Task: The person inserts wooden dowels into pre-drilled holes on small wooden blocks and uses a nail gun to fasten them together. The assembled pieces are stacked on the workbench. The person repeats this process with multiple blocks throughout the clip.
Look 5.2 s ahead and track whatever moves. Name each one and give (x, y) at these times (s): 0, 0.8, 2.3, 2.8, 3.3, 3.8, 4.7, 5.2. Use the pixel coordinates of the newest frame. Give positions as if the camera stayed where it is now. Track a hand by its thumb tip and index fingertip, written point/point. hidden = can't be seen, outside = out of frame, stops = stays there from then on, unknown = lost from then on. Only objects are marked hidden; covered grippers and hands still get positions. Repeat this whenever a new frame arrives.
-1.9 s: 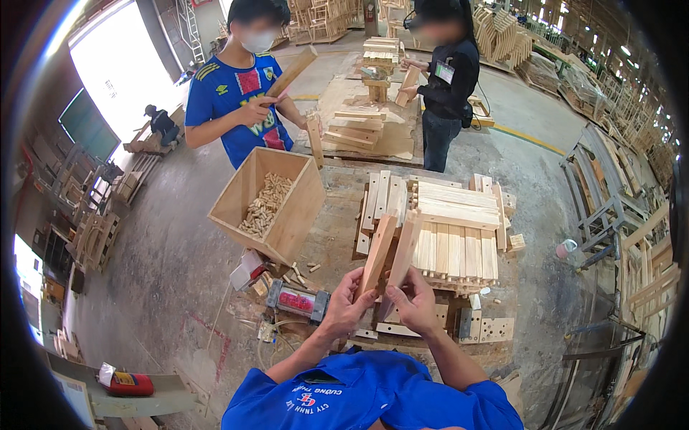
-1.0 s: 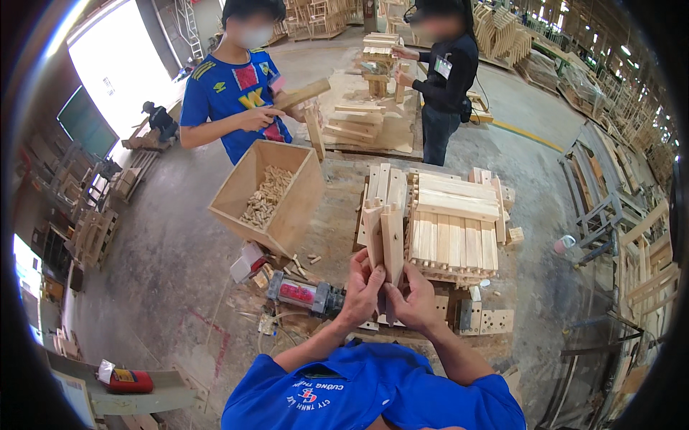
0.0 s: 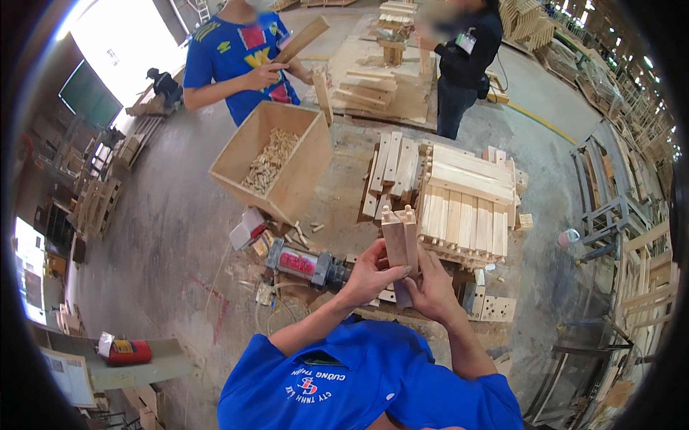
pair of drilled wooden blocks with dowels: (401, 249) (415, 285) (408, 292) stops
left hand: (407, 269)/(402, 243) (363, 290)/(363, 280) (251, 270)/(248, 264) (258, 271)/(257, 278) (255, 270)/(255, 277) (262, 267)/(255, 274) (265, 270)/(257, 276) (266, 270)/(260, 273)
right hand: (405, 279)/(415, 243) (427, 300)/(425, 278) (407, 306)/(409, 277) (405, 305)/(407, 280) (405, 299)/(409, 276) (403, 299)/(408, 276) (401, 296)/(405, 276) (407, 299)/(414, 285)

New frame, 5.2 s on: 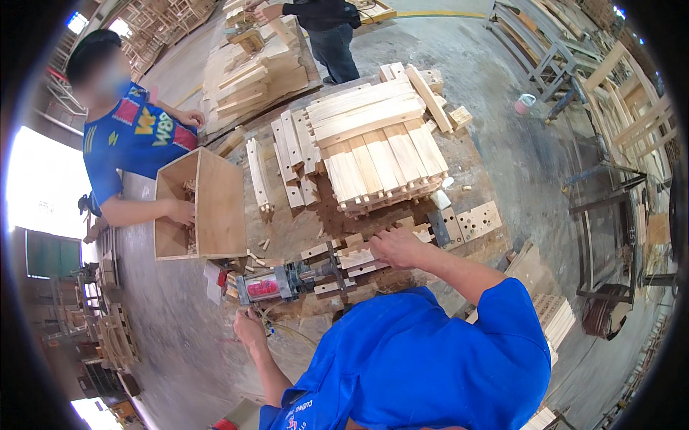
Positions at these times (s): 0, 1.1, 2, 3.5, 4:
pair of drilled wooden blocks with dowels: (379, 248) (369, 140) (427, 86) (383, 107) (374, 140)
right hand: (381, 261)/(379, 243) (381, 150)/(366, 129) (442, 58)/(414, 62) (403, 133)/(400, 96) (387, 152)/(374, 132)

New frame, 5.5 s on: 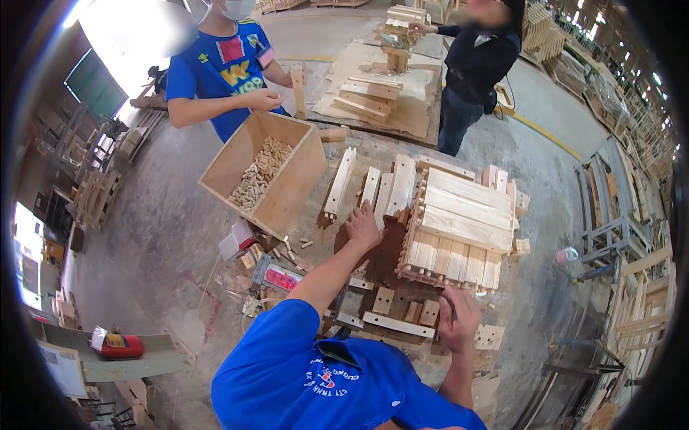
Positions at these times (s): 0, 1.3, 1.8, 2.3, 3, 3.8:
pair of drilled wooden blocks: (375, 196) (286, 280) (237, 287) (230, 288) (225, 302) (200, 299)
left hand: (383, 231)/(363, 197) (307, 318)/(276, 280) (246, 298)/(251, 282) (245, 303)/(235, 294) (239, 306)/(227, 280) (227, 297)/(209, 282)
right hand: (444, 299)/(448, 287) (292, 299)/(296, 279) (258, 309)/(258, 287) (257, 316)/(246, 291) (258, 327)/(248, 310) (233, 220)/(231, 219)

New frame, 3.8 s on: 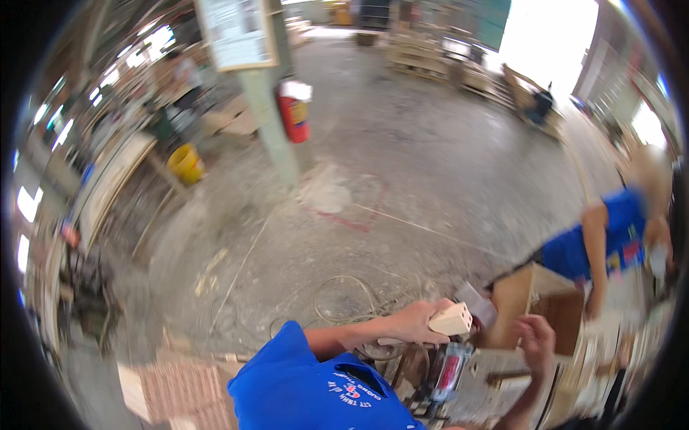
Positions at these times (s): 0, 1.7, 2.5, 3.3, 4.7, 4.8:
pair of drilled wooden blocks: (448, 321) (412, 324) (432, 364) (425, 395) (432, 392) (431, 392)
handful of small wooden dowels: hidden hidden (505, 384) hidden (451, 418) (451, 414)
left hand: (445, 339)/(453, 309) (412, 346)/(418, 320) (424, 381)/(441, 357) (412, 412)/(442, 393) (417, 404)/(443, 385) (417, 405)/(442, 386)
right hand: (516, 327)/(515, 321) (562, 315)/(560, 312) (511, 385)/(504, 383) (451, 416)/(456, 415) (455, 422)/(456, 417) (450, 418)/(453, 413)

